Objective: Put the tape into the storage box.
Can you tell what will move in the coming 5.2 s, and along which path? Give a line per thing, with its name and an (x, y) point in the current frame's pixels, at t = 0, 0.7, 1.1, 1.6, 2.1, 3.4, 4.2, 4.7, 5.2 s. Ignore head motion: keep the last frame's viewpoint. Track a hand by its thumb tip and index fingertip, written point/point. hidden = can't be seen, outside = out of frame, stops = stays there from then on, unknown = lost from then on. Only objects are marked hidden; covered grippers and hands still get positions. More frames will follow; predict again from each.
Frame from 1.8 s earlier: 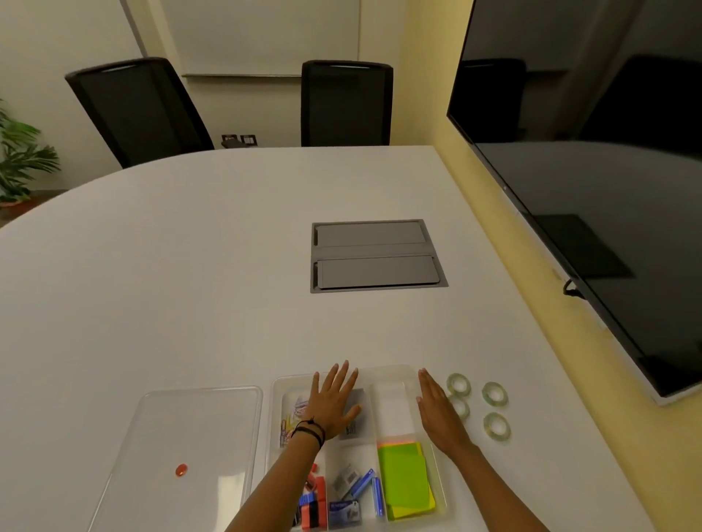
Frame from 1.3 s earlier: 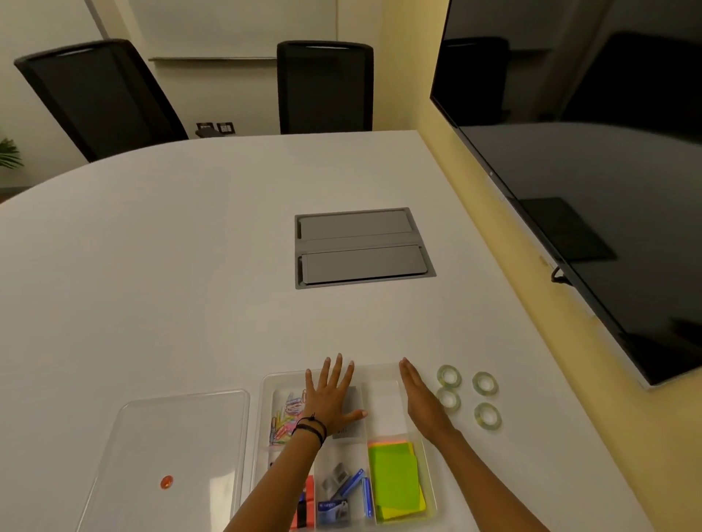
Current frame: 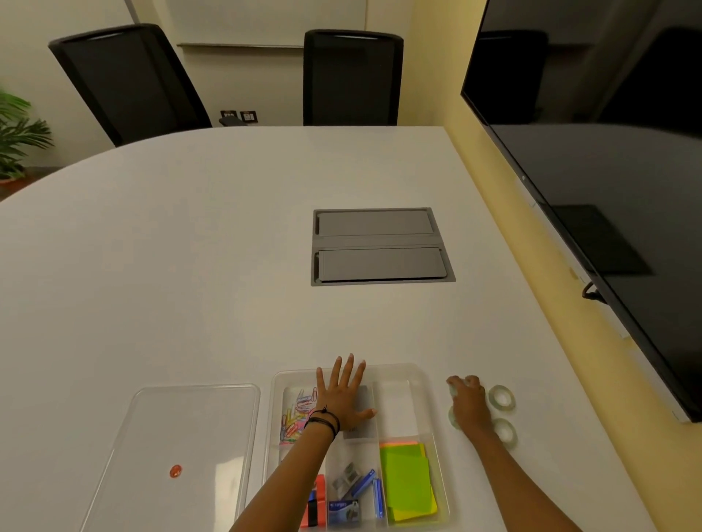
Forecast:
clear tape roll: (456, 388) (462, 369) (405, 368) (384, 397) stops
clear tape roll: (455, 417) (455, 417) (455, 417) (455, 417) (455, 417) (453, 413) (392, 419) stops
right hand: (463, 401)/(449, 387) (456, 371)/(461, 361) (402, 360)/(401, 358) (382, 404)/(380, 383) (418, 380)/(408, 374) (441, 416)/(454, 396) (384, 424)/(392, 404) (446, 393)/(435, 384) (487, 451)/(489, 427)

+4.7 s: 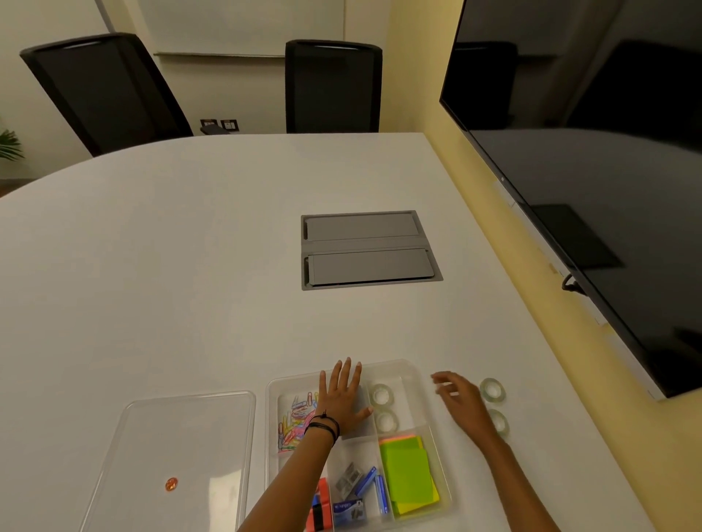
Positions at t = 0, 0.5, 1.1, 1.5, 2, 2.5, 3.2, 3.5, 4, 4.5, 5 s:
clear tape roll: (497, 422) (491, 423) (470, 422) (402, 378) (391, 396) (395, 392) stops
clear tape roll: (493, 389) (493, 389) (493, 389) (493, 389) (493, 389) (493, 389) (470, 399) (459, 407) (443, 395) (398, 405) (398, 412)
right hand: (441, 388)/(430, 380) (482, 443)/(482, 419) (461, 430)/(469, 411) (396, 387)/(401, 367) (397, 401)/(384, 383) (444, 373)/(434, 365) (476, 405)/(471, 390) (461, 424)/(453, 398) (437, 392)/(440, 387) (389, 398)/(393, 392) (389, 421)/(392, 398)

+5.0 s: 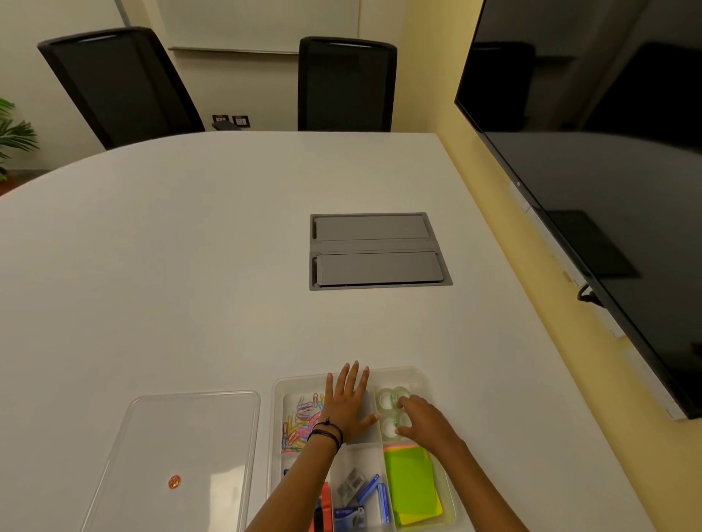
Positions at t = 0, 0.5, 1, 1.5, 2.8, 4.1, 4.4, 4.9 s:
clear tape roll: (401, 396) (399, 397) (395, 399) (389, 396) (380, 397) (390, 395) (386, 394) (393, 394)
right hand: (395, 428)/(398, 404) (403, 412)/(399, 397) (393, 409)/(390, 390) (386, 403)/(386, 379) (375, 402)/(375, 378) (384, 401)/(388, 379) (382, 403)/(385, 378) (412, 406)/(403, 403)

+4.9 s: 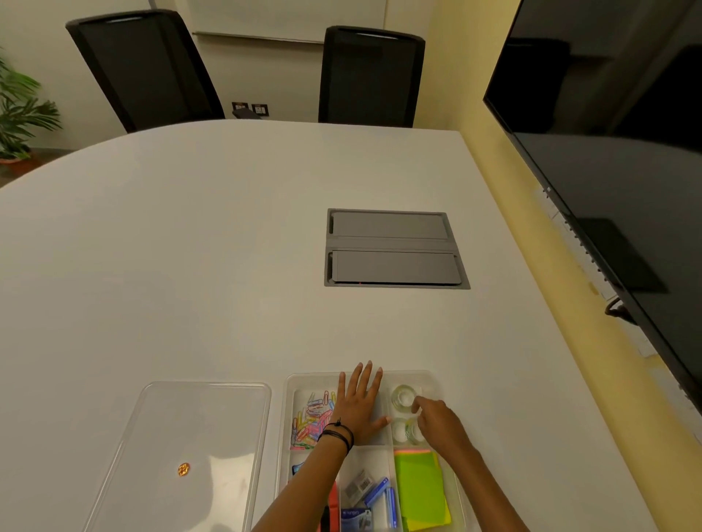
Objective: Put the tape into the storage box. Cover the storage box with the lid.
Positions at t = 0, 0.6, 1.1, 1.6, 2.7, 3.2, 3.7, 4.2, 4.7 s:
clear plastic lid with red dot: (183, 468) (183, 468) (183, 468) (183, 468) (183, 468) (183, 468) (183, 468) (178, 470) (158, 465)
left hand: (389, 411)/(369, 360) (390, 412)/(370, 360) (391, 412)/(371, 359) (391, 413)/(371, 361) (387, 410)/(376, 358) (275, 412)/(257, 379) (135, 523)/(112, 505) (115, 504)/(86, 498) (58, 480)/(63, 483)
right hand: (424, 412)/(415, 408) (418, 414)/(410, 408) (409, 416)/(409, 406) (409, 419)/(412, 415) (411, 408)/(414, 392) (331, 447)/(316, 428) outside/(240, 524) outside/(232, 527) (205, 524)/(216, 499)

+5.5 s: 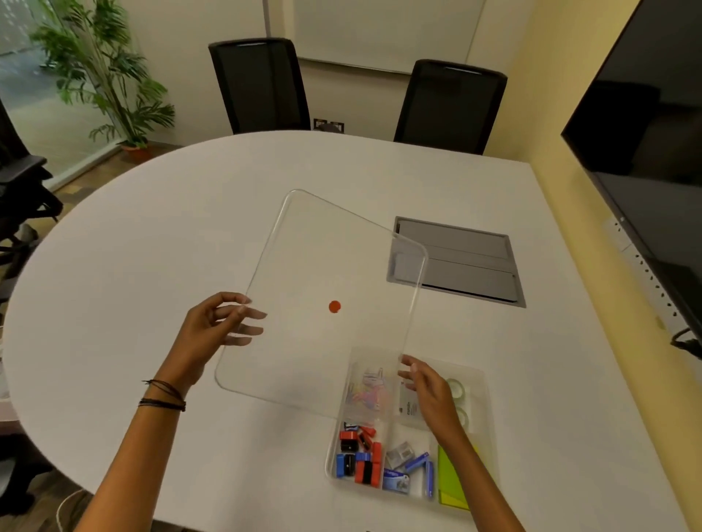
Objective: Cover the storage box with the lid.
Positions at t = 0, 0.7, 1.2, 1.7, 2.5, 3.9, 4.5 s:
clear plastic lid with red dot: (335, 307) (424, 394) (420, 415) (420, 408) (418, 390) (413, 417) (413, 421)
left hand: (246, 306)/(252, 304) (355, 385)/(362, 373) (357, 410)/(357, 396) (353, 407)/(353, 392) (354, 401)/(338, 369) (352, 373)/(344, 366) (357, 344)/(350, 353)
right hand: (412, 367)/(400, 356) (501, 410)/(494, 399) (495, 424)/(491, 415) (491, 427)/(490, 418) (514, 429)/(516, 425) (499, 410)/(496, 407) (483, 378)/(485, 386)

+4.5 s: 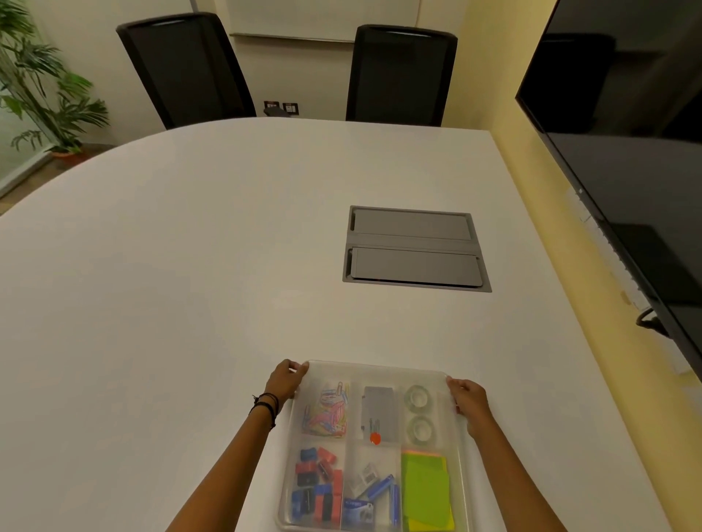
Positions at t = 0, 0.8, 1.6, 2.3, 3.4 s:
left hand: (307, 362)/(300, 374) (311, 353)/(303, 368) (320, 350)/(308, 361) (366, 349)/(360, 355) (300, 448)/(295, 425)
right hand: (446, 381)/(448, 390) (442, 365)/(437, 373) (434, 362)/(434, 365) (426, 363)/(434, 363) (463, 464)/(467, 483)

